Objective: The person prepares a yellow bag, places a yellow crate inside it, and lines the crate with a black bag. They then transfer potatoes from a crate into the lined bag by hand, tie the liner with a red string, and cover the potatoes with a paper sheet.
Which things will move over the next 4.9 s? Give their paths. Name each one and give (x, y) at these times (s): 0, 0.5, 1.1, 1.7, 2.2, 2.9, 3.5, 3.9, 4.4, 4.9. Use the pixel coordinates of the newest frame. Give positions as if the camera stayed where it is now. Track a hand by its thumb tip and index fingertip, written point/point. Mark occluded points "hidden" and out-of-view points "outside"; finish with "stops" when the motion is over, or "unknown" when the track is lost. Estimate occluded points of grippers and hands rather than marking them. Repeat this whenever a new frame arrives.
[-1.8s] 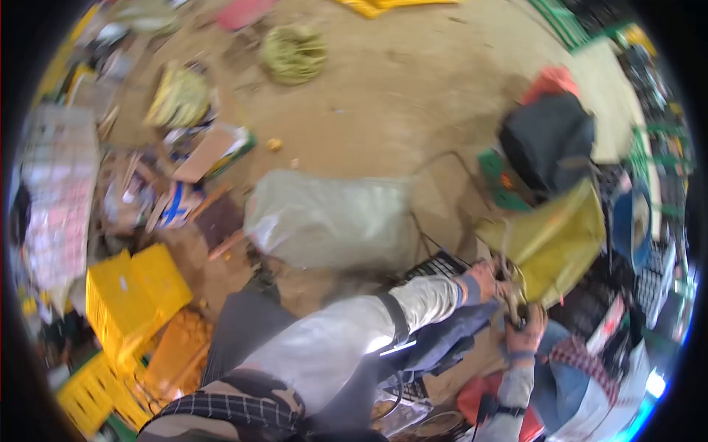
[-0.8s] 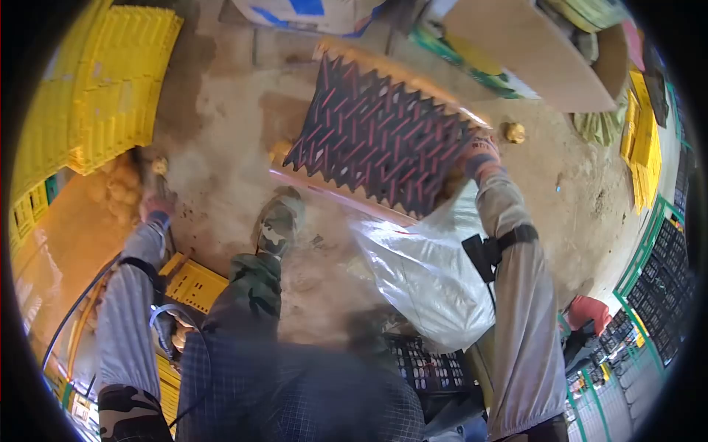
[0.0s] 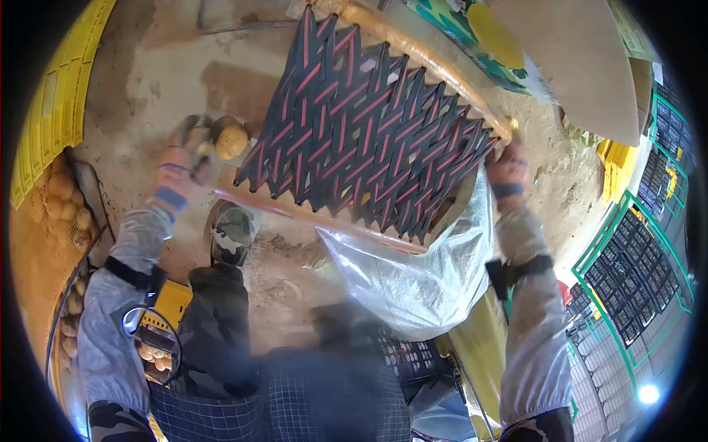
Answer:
white woven sack of potatoes: (418, 271) (418, 271) (416, 252) (426, 234) (432, 241) (430, 250) (421, 248) (428, 257) (423, 251) (425, 269)
wooden folding stool with woven seat: (365, 130) (365, 130) (365, 130) (365, 130) (365, 130) (365, 130) (365, 130) (365, 130) (346, 161) (375, 229)
round yellow potato: (511, 126) (474, 126) hidden hidden hidden hidden hidden hidden hidden hidden
round yellow potato: (230, 140) (293, 194) (393, 273) hidden hidden hidden hidden hidden hidden hidden
left hand: (204, 158)/(206, 128) (234, 166)/(228, 147) (413, 294)/(400, 258) (439, 240)/(409, 206) (413, 260)/(403, 229) (442, 258)/(450, 234) (444, 293)/(460, 279) (465, 228)/(455, 205) (406, 204)/(394, 205) (424, 242)/(420, 228)
right hand: (487, 142)/(500, 122) (472, 142)/(489, 118) (448, 281)/(450, 256) (437, 275)/(433, 262) (450, 318)/(451, 309) (454, 355)/(457, 342) (462, 366)/(464, 355) (457, 364)/(459, 353) (455, 361)/(457, 350) (458, 395)/(461, 385)

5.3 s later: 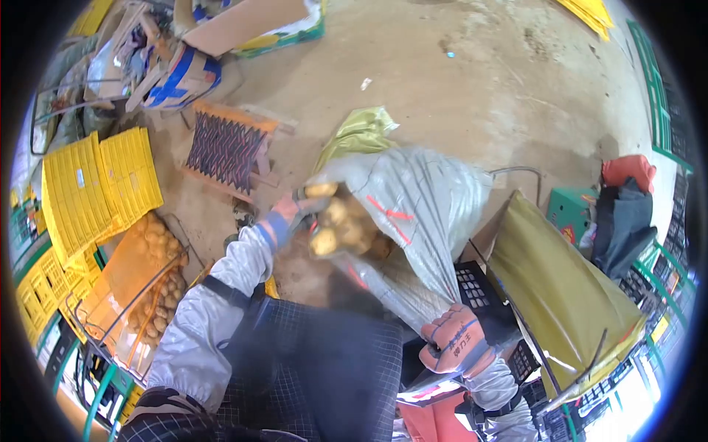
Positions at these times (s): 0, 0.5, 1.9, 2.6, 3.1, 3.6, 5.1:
white woven sack of potatoes: (404, 221) (473, 279) (478, 308) (455, 274) (503, 380) (500, 353) (492, 356)
left hand: (325, 201)/(330, 191) (381, 314)/(375, 293) (497, 254)/(479, 254) (435, 135)/(449, 120) (593, 309)/(606, 275) (581, 285)/(581, 264) (534, 296)/(530, 277)
right hand: (427, 348)/(431, 336) (490, 395)/(495, 387) (424, 357)/(417, 353) (415, 365)/(405, 355) (440, 420)/(435, 413) (435, 396)/(433, 387) (462, 397)/(459, 391)

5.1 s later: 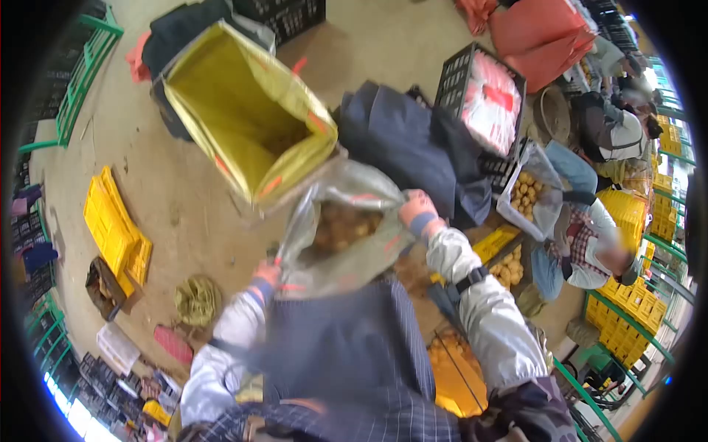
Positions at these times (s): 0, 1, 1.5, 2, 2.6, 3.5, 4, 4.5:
white woven sack of potatoes: (341, 230) (331, 234) (331, 215) (326, 217) (335, 224) (331, 215) (330, 220) (335, 221)
left hand: (279, 263)/(277, 262) (261, 243)/(270, 235) (258, 214)/(263, 210) (263, 240)/(278, 246) (278, 252)/(288, 243) (277, 200)/(274, 196) (280, 237)/(282, 233) (270, 247)/(283, 238)
right hand: (406, 206)/(404, 206) (396, 203)/(386, 198) (400, 160)/(391, 159) (391, 182)/(394, 193) (404, 219)/(397, 218) (367, 154)/(367, 152) (389, 208)/(390, 207) (393, 221)/(388, 219)

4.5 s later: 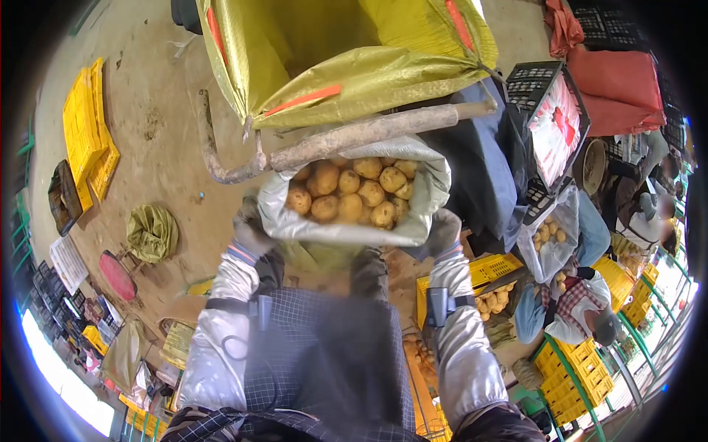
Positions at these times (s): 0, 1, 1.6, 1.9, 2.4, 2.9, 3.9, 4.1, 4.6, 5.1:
empty olive-green sack: (317, 263) (317, 263) (326, 262) (421, 312) (415, 370) hidden hidden hidden hidden hidden
bundle of black liner bags: (487, 166) (487, 166) (487, 166) (487, 166) (487, 166) (487, 166) (475, 143) (497, 153) (545, 194) (560, 297)
left hand: (252, 204)/(273, 195) (259, 229)/(260, 234) (299, 279)/(293, 272) (367, 308)/(361, 300) (406, 339)/(404, 329) (446, 331)/(435, 315) (479, 184)/(468, 177) (511, 208)/(504, 205) (508, 245)/(496, 235) (555, 354)/(541, 329)
right hand: (426, 217)/(420, 213) (427, 289)/(426, 286) (356, 272)/(368, 264) (425, 353)/(433, 345) (401, 380)/(405, 376) (479, 322)/(485, 312) (488, 175)/(482, 176) (490, 206)/(480, 197) (573, 261)/(576, 241) (557, 285)/(542, 276)

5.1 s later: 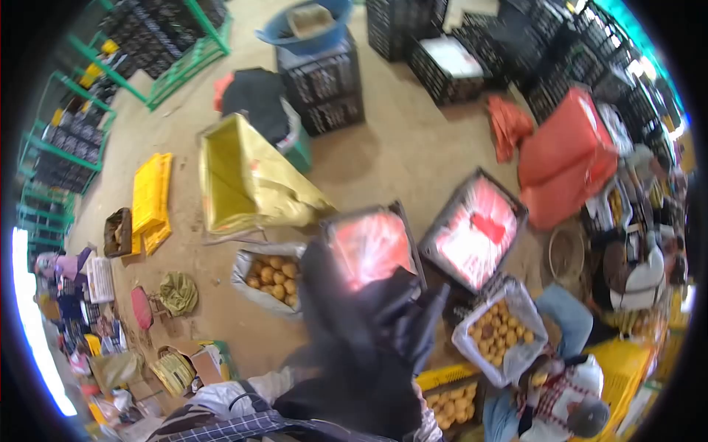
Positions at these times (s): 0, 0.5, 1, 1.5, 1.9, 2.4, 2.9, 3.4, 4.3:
yellow sack on a metal stand: (252, 179) (252, 179) (252, 179) (252, 179) (258, 189) (253, 200) (246, 190) (245, 179) (245, 179)
bundle of black liner bags: (365, 343) (428, 315) (246, 221) (130, 150) (120, 102) (240, 102) (241, 108) (241, 108) (230, 114)
left hand: (319, 362)/(326, 351) (396, 404)/(406, 369) (195, 264)/(216, 244) (125, 172)/(137, 165) (116, 130)/(115, 126) (245, 118)/(240, 109) (213, 112)/(211, 101) (194, 155)/(196, 152) (205, 89)/(210, 83)
right hand: (405, 351)/(401, 347) (449, 352)/(446, 340) (271, 237)/(286, 229) (131, 131)/(142, 131) (192, 195)/(207, 186) (216, 216)/(236, 199) (209, 224)/(230, 205) (242, 343)/(255, 340) (221, 341)/(234, 343)

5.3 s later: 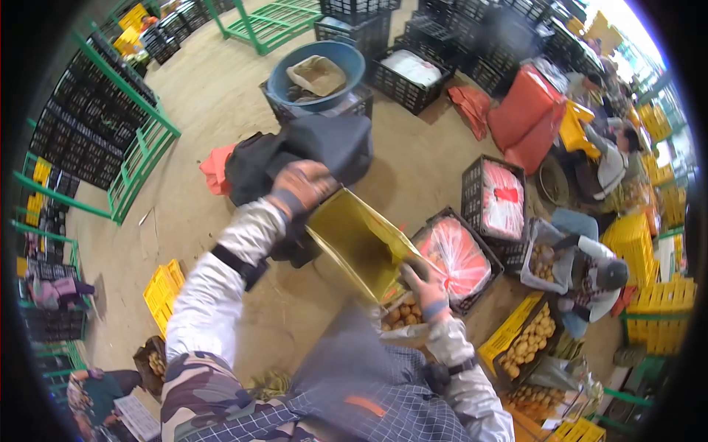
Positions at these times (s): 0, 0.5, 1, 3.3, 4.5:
bundle of black liner bags: (297, 177) (293, 191) (289, 177) hidden hidden
single black liner bag: hidden (324, 211) (377, 156) outside (535, 419)
left hand: (334, 183)/(327, 175) (288, 215)/(257, 190) (254, 192)/(244, 196) (560, 437)/(557, 436) (543, 415)/(542, 413)
right hand: (407, 268)/(405, 263) (343, 212)/(344, 210) (446, 140)/(448, 130) outside outside

